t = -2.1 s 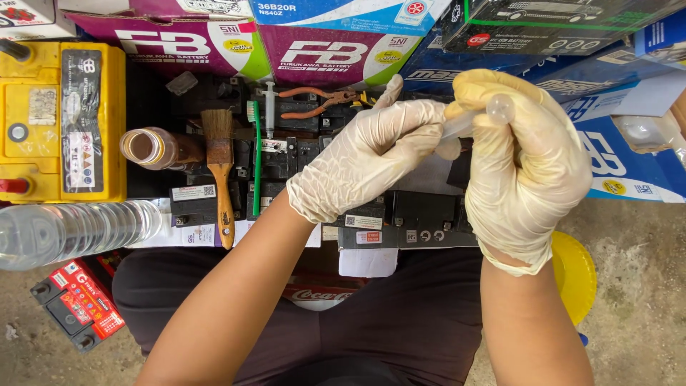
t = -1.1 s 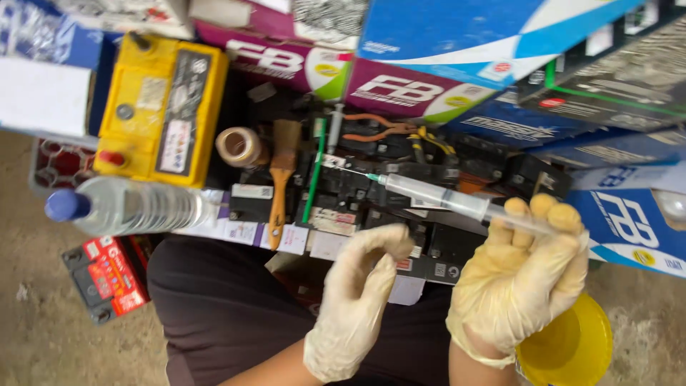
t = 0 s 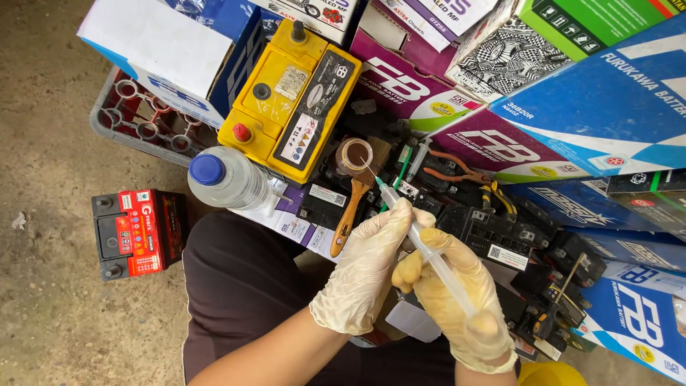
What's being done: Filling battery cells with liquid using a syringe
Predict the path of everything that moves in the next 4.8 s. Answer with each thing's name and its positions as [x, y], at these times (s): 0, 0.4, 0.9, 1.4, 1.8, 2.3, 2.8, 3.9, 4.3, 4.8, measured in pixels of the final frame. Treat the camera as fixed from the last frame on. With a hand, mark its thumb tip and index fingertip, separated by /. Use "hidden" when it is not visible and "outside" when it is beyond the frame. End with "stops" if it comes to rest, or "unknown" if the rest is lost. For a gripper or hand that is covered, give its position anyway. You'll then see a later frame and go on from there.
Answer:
large clear syringe with green needle hub: [427, 249] [418, 224] [414, 214] [415, 210] [459, 249] [629, 301] [635, 283] [621, 266] [610, 255] [585, 252]
left hand: [402, 206]/[428, 226] [406, 200]/[430, 221] [402, 193]/[427, 213] [404, 191]/[427, 206] [461, 222]/[478, 253] [513, 334]/[510, 333] [478, 315]/[479, 317] [515, 301]/[514, 290] [576, 272]/[601, 247] [558, 263]/[583, 250]
right hand: [481, 319]/[420, 235] [462, 268]/[445, 237] [452, 251]/[428, 227] [453, 237]/[427, 220] [434, 285]/[460, 256] [641, 306]/[671, 298] [626, 281]/[661, 272] [603, 266]/[627, 249] [601, 259]/[615, 236] [582, 251]/[591, 227]

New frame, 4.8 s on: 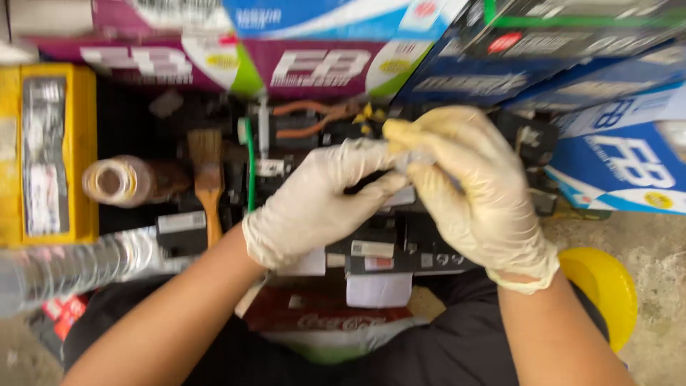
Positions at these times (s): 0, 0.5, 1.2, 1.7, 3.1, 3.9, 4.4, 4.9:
left hand: [397, 187]/[412, 159] [399, 187]/[411, 158] [400, 195]/[414, 159] [400, 193]/[417, 161] [397, 186]/[414, 155] [395, 185]/[410, 161] [393, 171]/[396, 174] [393, 170]/[404, 164]
right hand: [402, 164]/[395, 128] [399, 168]/[401, 138] [405, 174]/[402, 149] [407, 167]/[405, 147] [395, 152]/[400, 133] [397, 140]/[408, 123] [397, 139]/[408, 125] [399, 143]/[409, 130]

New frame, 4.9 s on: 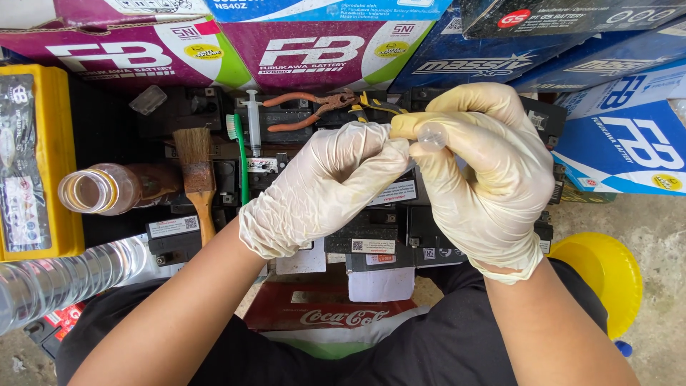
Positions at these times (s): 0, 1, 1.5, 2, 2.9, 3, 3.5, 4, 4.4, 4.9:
left hand: [397, 165]/[408, 159] [401, 162]/[415, 151] [411, 151]/[442, 134] [405, 135]/[440, 139] [409, 146]/[432, 153] [406, 145]/[436, 141] [400, 151]/[431, 127] [408, 153]/[437, 136] [413, 157]/[446, 140] [408, 151]/[441, 139]
right hand: [404, 136]/[415, 121] [402, 136]/[417, 121] [404, 130]/[413, 120] [397, 130]/[411, 120] [414, 125]/[426, 114] [414, 122]/[425, 113] [409, 128]/[424, 114] [417, 127]/[426, 118] [415, 136]/[423, 127] [407, 133]/[420, 121]

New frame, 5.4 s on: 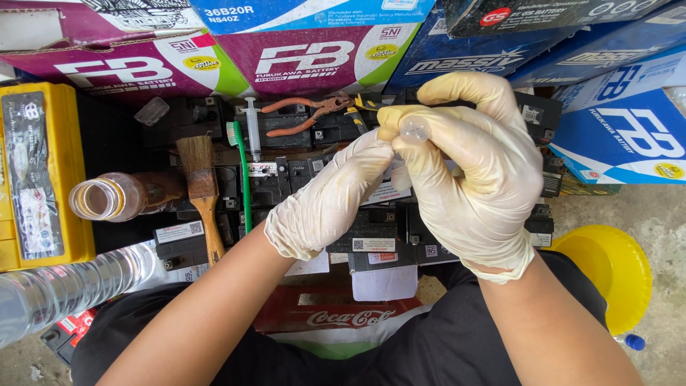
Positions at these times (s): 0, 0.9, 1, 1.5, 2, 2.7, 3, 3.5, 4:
large clear syringe with green needle hub: [402, 150] [410, 140] [411, 141] [409, 140] [414, 140] [413, 141] [424, 136] [433, 132] [459, 116]
left hand: [389, 149]/[416, 153] [390, 153]/[409, 161] [390, 153]/[412, 158] [391, 150]/[423, 142] [395, 153]/[423, 127] [392, 159]/[415, 124] [398, 163]/[424, 150] [399, 165]/[429, 155] [397, 144]/[419, 67]
right hand: [389, 131]/[394, 120] [392, 121]/[408, 103] [394, 123]/[408, 103] [396, 119]/[403, 106] [404, 113]/[410, 100] [396, 122]/[407, 104] [414, 114]/[429, 97] [429, 104]/[440, 86] [430, 146]/[441, 119]

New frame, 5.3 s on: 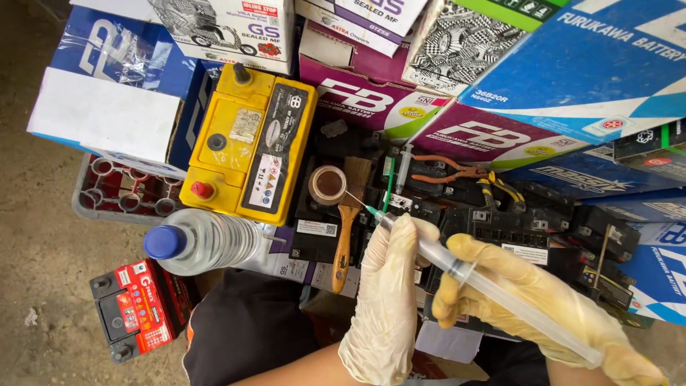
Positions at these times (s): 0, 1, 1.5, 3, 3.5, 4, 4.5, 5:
large clear syringe with green needle hub: [472, 277] [433, 253] [424, 244] [407, 230] [399, 224] [458, 227] [653, 240] [614, 229]
left hand: [402, 226]/[434, 245] [378, 209]/[408, 221] [384, 206]/[411, 222] [384, 204]/[405, 216] [381, 199]/[404, 218] [433, 205]/[459, 201] [488, 245]/[505, 260] [477, 230]/[488, 245]
right hand: [634, 371]/[455, 247] [532, 309]/[417, 227] [531, 286]/[434, 229] [465, 252]/[424, 222] [454, 235]/[425, 217] [458, 258]/[466, 218] [665, 234]/outside [612, 227]/[632, 195]

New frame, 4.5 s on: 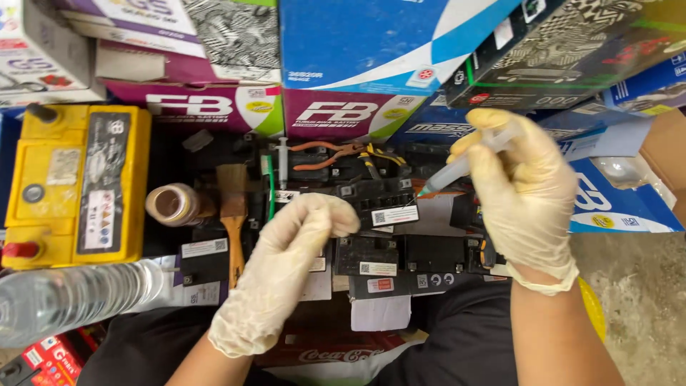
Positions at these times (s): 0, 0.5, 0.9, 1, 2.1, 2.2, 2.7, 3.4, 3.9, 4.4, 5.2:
large clear syringe with green needle hub: [463, 164] [442, 164] [423, 171] [414, 179] [400, 179] stops
left hand: [325, 213]/[350, 222] [326, 201]/[344, 212] [345, 210]/[352, 206] [363, 212]/[363, 188] [396, 207]/[402, 186] [399, 206]/[404, 184] [398, 210]/[405, 183] [397, 204]/[401, 176] stops
right hand: [472, 156]/[481, 119] [441, 162]/[444, 128] [418, 173]/[421, 147] [407, 186]/[415, 172] [401, 183]/[398, 164] [404, 185]/[404, 166] [397, 184]/[401, 165] [402, 172]/[399, 154] [402, 168]/[402, 152] [402, 162]/[404, 151] [394, 169]/[402, 158]

